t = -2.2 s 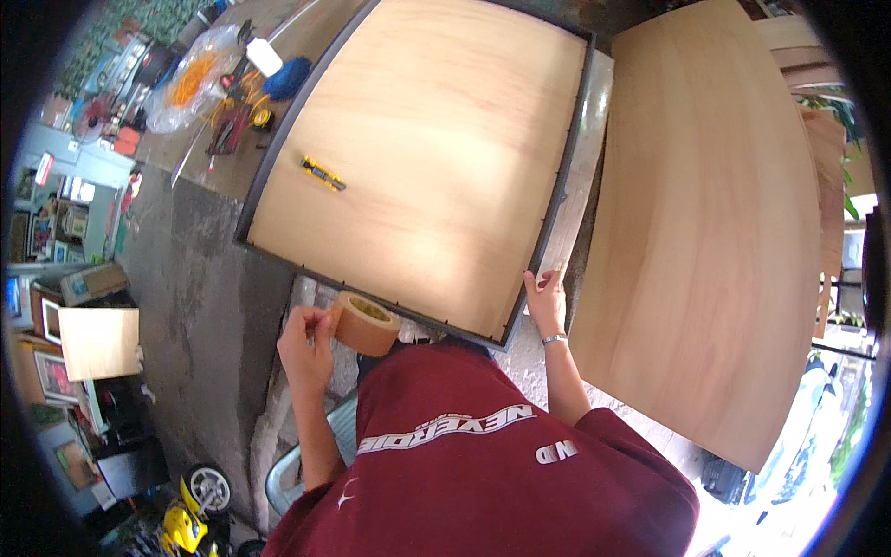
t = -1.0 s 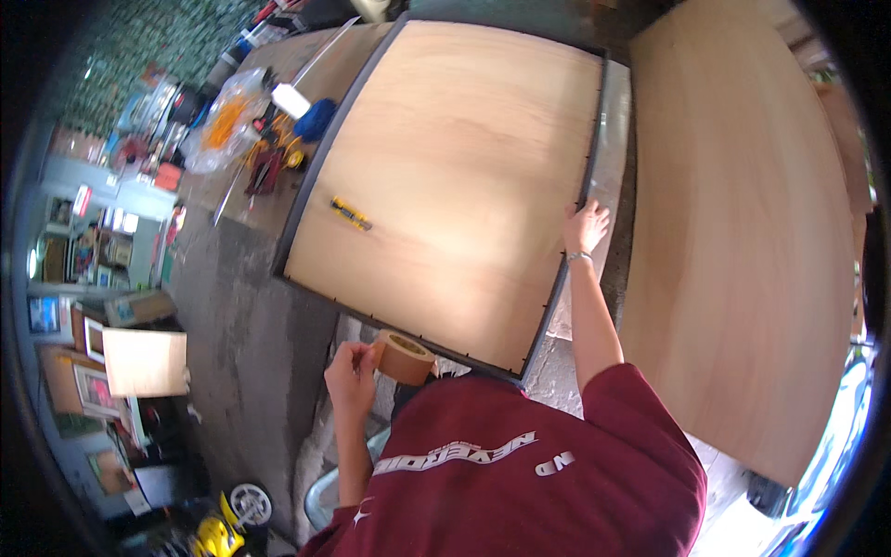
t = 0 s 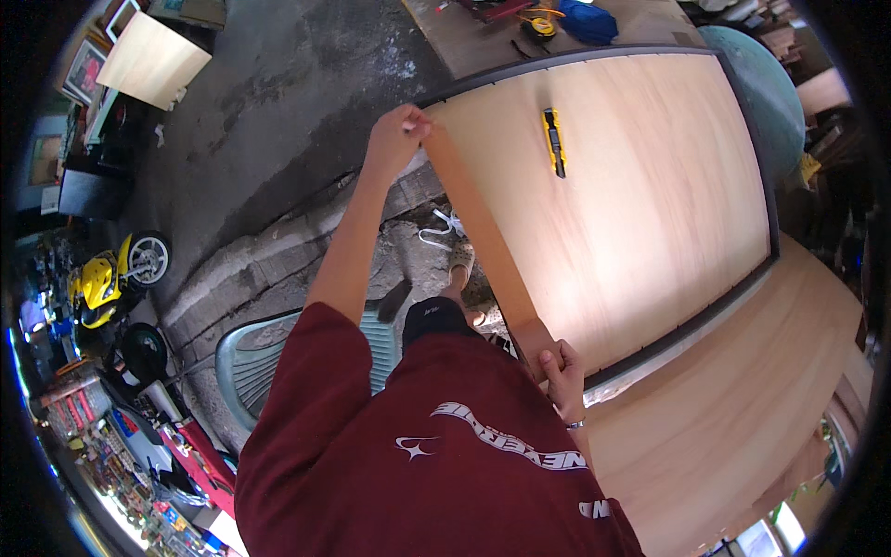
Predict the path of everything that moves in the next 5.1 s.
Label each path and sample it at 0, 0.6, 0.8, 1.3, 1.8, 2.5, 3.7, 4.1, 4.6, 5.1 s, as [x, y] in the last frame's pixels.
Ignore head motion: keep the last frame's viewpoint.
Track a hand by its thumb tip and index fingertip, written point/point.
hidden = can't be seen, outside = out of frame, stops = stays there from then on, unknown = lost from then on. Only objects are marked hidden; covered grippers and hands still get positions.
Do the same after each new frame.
roll of brown tape: [537, 350] [509, 278] [509, 277] [508, 280] [508, 283] [508, 287] [548, 385] [563, 432] [560, 427] [556, 425]
left hand: [429, 127]/[424, 123] [419, 96]/[418, 70] [419, 100]/[413, 74] [420, 102]/[412, 85] [423, 100]/[410, 85] [432, 101]/[425, 100] [445, 72]/[420, 81] [406, 51]/[429, 52] [413, 102]/[414, 81] [428, 117]/[412, 89]
right hand: [538, 352]/[548, 365] [525, 295]/[532, 315] [524, 296]/[532, 316] [526, 301]/[535, 323] [523, 305]/[530, 324] [521, 310]/[537, 330] [538, 400]/[560, 404] [561, 437]/[576, 450] [555, 430]/[570, 443] [552, 424]/[565, 441]

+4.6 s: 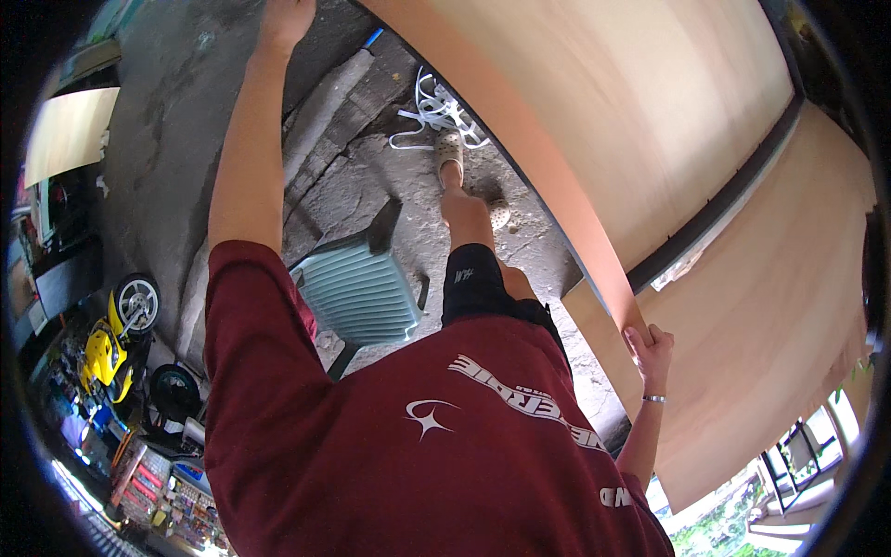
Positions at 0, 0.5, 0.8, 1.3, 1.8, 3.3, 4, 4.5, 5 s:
roll of brown tape: [635, 329] [630, 326] [631, 326] [630, 325] [631, 328] [597, 287] [611, 296] stops
yellow and black utility knife: outside outside outside outside outside outside outside [551, 11] [549, 26]
left hand: outside outside outside outside outside [548, 286]/[579, 261] [332, 3]/outside [370, 59]/[389, 23] [417, 123]/[455, 98]
right hand: [624, 331]/[644, 344] [620, 326]/[639, 343] [619, 325]/[638, 341] [617, 324]/[637, 338] [618, 327]/[637, 340] [610, 284]/[617, 283] outside [533, 33]/[566, 30] [533, 35]/[561, 38]

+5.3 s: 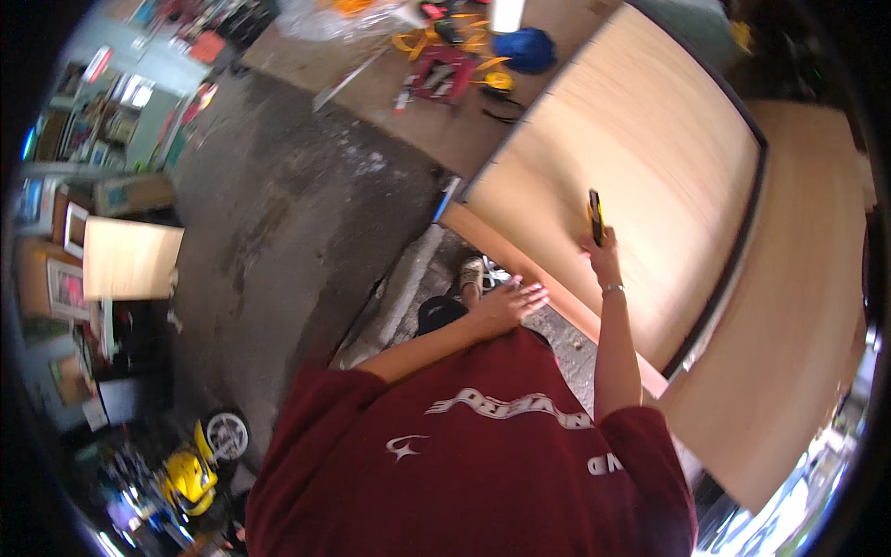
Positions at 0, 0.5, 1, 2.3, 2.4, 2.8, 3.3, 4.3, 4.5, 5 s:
roll of brown tape: [656, 384] [656, 384] [656, 384] [656, 384] [656, 384] [656, 384] [656, 384] [676, 405] [704, 426] [651, 266]
yellow and black utility knife: [596, 220] [675, 331] [653, 439] [657, 391] [657, 391] [655, 391] [649, 397] [679, 419] [704, 445] [660, 297]
left hand: [524, 316]/[544, 299] [559, 333]/[586, 325] [610, 377]/[632, 376] [678, 329]/[695, 332] unknown
right hand: [584, 232]/[593, 233] [663, 328]/[656, 316] [648, 440]/[647, 429] [647, 393]/[653, 387] [647, 393]/[653, 387] [647, 392]/[654, 385] [641, 397]/[649, 389] [670, 418]/[684, 407] [694, 434]/[704, 434] [668, 275]/[651, 282]

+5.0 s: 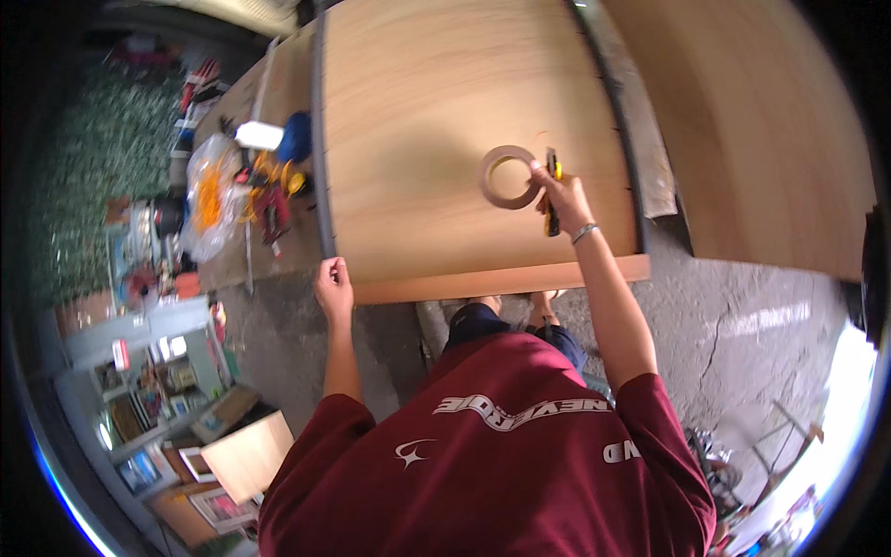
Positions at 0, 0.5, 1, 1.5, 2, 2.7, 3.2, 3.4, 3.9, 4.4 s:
yellow and black utility knife: [553, 191] [554, 164] stops
left hand: [344, 259]/[342, 259] [339, 304]/[338, 300] [335, 296]/[334, 295] [331, 294]/[331, 293] [329, 293]/[330, 291] [329, 295]/[329, 293] [332, 299]/[335, 302] [332, 322]/[340, 325] [331, 338]/[339, 343] [330, 331]/[338, 335]
right hand: [538, 165]/[540, 184] [604, 197]/[610, 195] [652, 257]/[656, 264] [650, 251]/[654, 261] [648, 257]/[653, 268] [649, 267]/[640, 275] [634, 271]/[624, 279] [586, 274]/[577, 284] [441, 291]/[438, 298] [371, 298]/[368, 304]

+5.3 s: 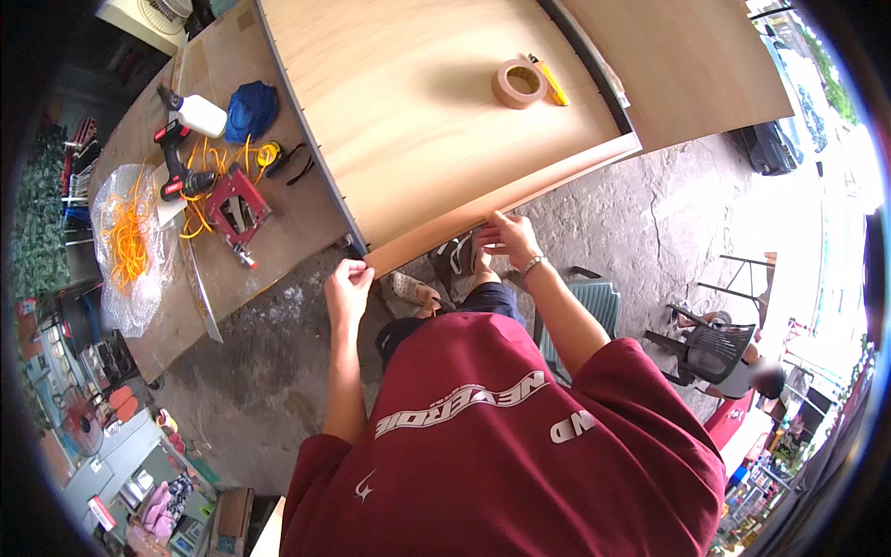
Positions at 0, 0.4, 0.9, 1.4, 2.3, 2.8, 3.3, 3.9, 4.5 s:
roll of brown tape: [519, 84] [519, 84] [519, 84] [519, 84] [519, 84] [513, 83] [612, 81] [617, 102] [623, 159]
left hand: [371, 269]/[362, 267] [361, 275]/[353, 276] [361, 281]/[353, 280] [360, 265]/[352, 275] [364, 265]/[369, 272] [384, 249]/[389, 255] [542, 121]/[545, 115] [565, 105]/[573, 99] [565, 166]/[551, 164]
right hand: [487, 213]/[480, 225] [602, 160]/[592, 170] [629, 148]/[630, 151] [620, 138]/[631, 151] [634, 134]/[630, 130] [521, 105]/[511, 84] [602, 35]/[561, 71] [658, 93]/[649, 103] [631, 172]/[617, 156]

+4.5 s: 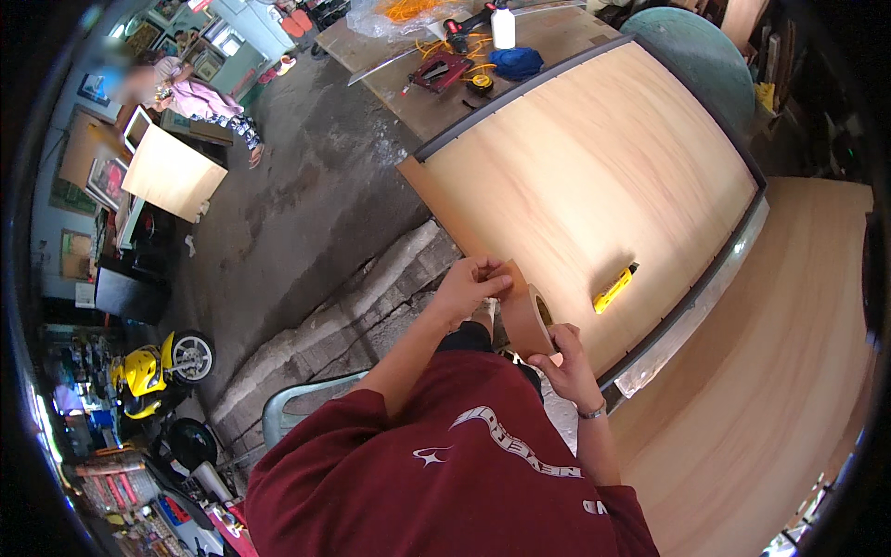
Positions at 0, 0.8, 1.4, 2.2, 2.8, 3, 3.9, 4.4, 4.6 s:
roll of brown tape: [528, 322] [532, 305] [518, 271] [522, 278] [522, 279] [522, 280] [520, 270] [612, 387] [623, 425]
left hand: [510, 278]/[510, 269] [425, 157]/[423, 158] [419, 157]/[410, 146] [417, 160]/[405, 156] [418, 161]/[404, 156] [420, 160]/[403, 159] [448, 134]/[435, 159] [426, 128]/[409, 139] [429, 124]/[412, 131]
right hand: [527, 357]/[542, 341] [531, 319]/[551, 326] [523, 283]/[536, 294] [524, 290]/[543, 304] [523, 292]/[542, 305] [523, 294]/[542, 306] [517, 283]/[542, 295] [603, 405]/[620, 400] [615, 432]/[630, 440]

